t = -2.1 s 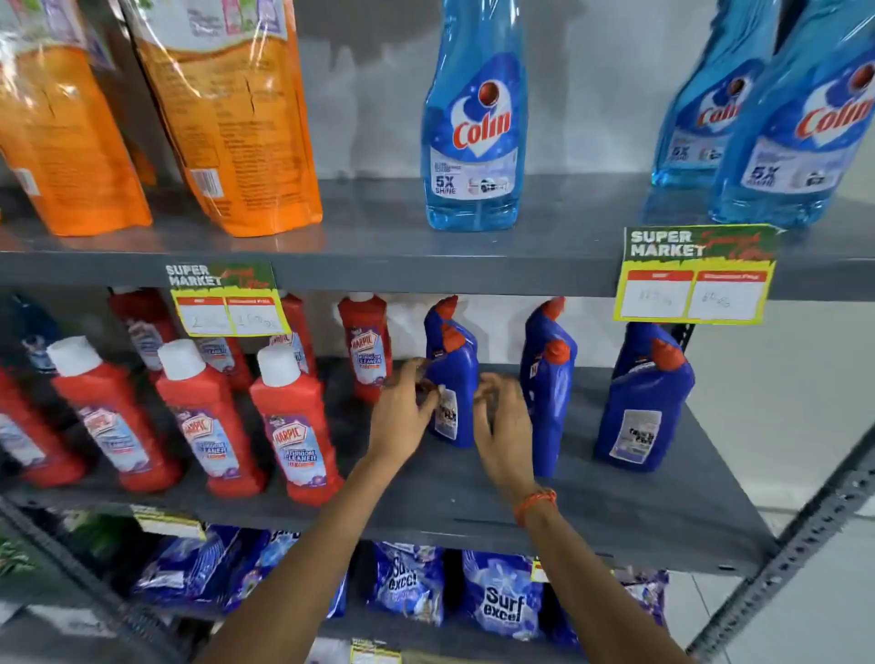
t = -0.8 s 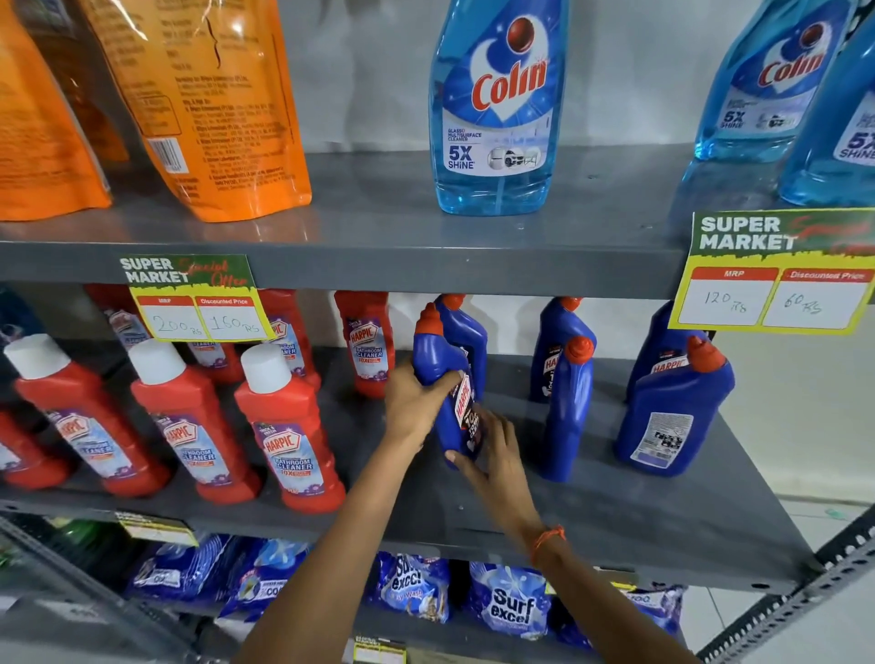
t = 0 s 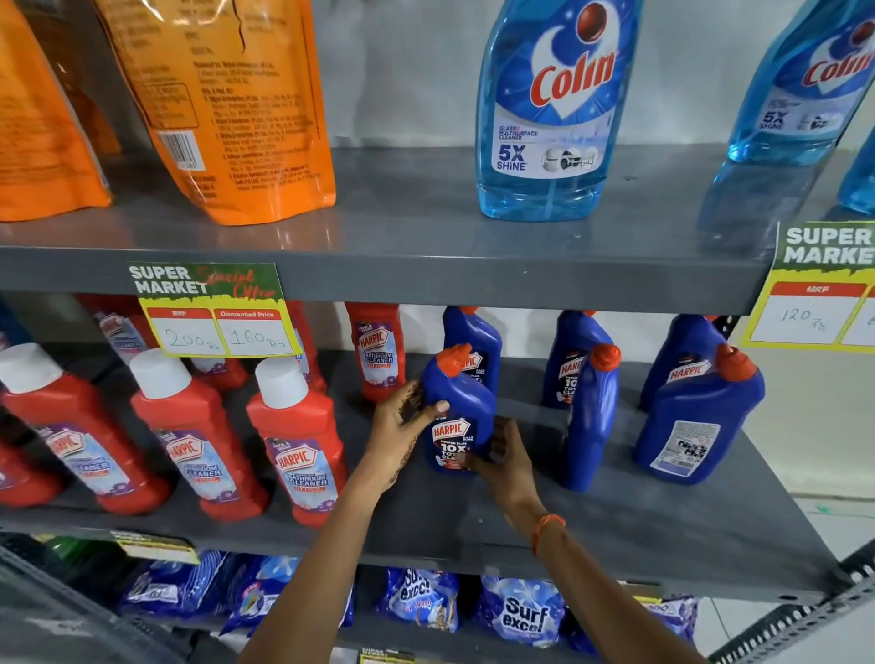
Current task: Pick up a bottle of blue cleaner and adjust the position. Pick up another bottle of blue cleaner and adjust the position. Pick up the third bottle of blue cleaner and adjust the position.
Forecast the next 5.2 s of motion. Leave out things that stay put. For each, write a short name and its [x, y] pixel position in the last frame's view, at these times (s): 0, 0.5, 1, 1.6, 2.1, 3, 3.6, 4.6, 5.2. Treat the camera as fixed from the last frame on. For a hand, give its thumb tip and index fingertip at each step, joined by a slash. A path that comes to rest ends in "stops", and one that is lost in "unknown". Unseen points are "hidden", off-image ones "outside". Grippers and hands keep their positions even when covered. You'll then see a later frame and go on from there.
blue Harpic cleaner bottle: [591, 418] [591, 418] [591, 408] [597, 414] [588, 416] [574, 429] stops
blue Harpic cleaner bottle: [699, 418] [699, 418] [699, 418] [699, 418] [699, 418] [699, 418] [699, 418] [723, 415] [710, 423]
left hand: [447, 405]/[442, 380] [507, 401]/[448, 342] [626, 414]/[588, 403] [609, 410]/[591, 389] [617, 407]/[594, 389] [580, 442]/[573, 395] [732, 445]/[696, 356] [754, 409]/[724, 399] [716, 414]/[699, 388]
right hand: [457, 461]/[480, 427] [533, 426]/[559, 390] [555, 457]/[599, 426] [587, 475]/[600, 434] [580, 485]/[612, 438] [583, 480]/[601, 451] [712, 454]/[754, 429] [702, 473]/[741, 444] [700, 472]/[721, 432]

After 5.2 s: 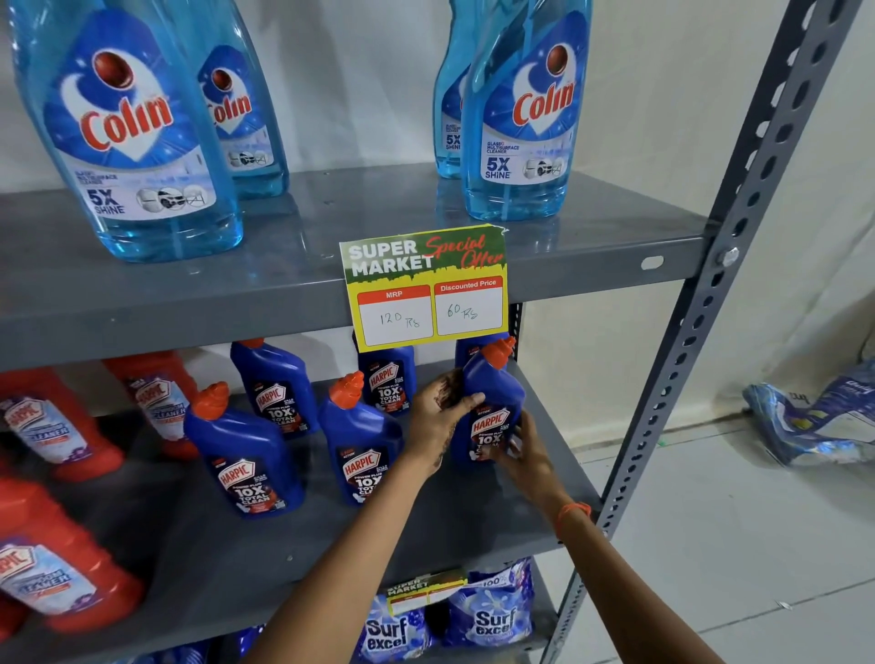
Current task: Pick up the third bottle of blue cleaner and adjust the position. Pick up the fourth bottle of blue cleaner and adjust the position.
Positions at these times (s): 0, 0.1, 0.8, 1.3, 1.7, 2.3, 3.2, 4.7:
blue Harpic cleaner bottle: [361, 442] [361, 442] [361, 442] [361, 442] [361, 442] [363, 441] [402, 463] [405, 478]
blue Harpic cleaner bottle: [488, 405] [485, 404] [500, 416] [537, 450] stops
left hand: [478, 398]/[469, 377] [474, 398]/[464, 375] [489, 444]/[483, 430] [526, 480]/[514, 459] [523, 471]/[497, 433] [347, 455]/[326, 427] [390, 486]/[375, 462] [228, 459]/[224, 435]
right hand: [489, 450]/[505, 409] [491, 449]/[504, 409] [534, 444]/[522, 418] [570, 479]/[560, 450] [571, 463]/[588, 426] [378, 440]/[400, 407] [414, 476]/[429, 439] [260, 455]/[280, 419]

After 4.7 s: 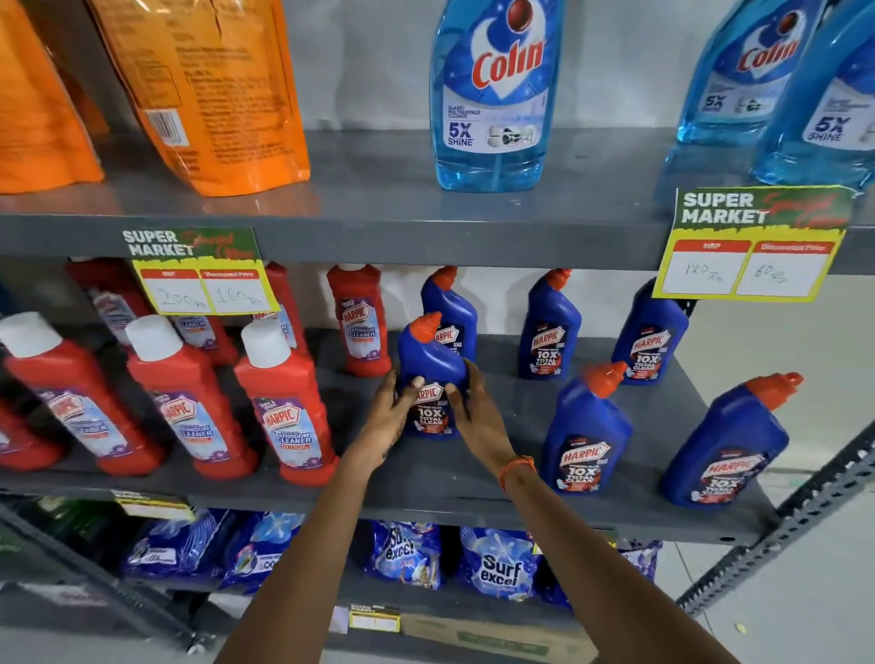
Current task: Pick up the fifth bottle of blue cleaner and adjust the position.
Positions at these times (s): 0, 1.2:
blue Harpic cleaner bottle: [432, 379] [434, 425]
left hand: [423, 380]/[419, 360] [422, 426]/[417, 404]
right hand: [447, 384]/[461, 357] [450, 436]/[459, 407]

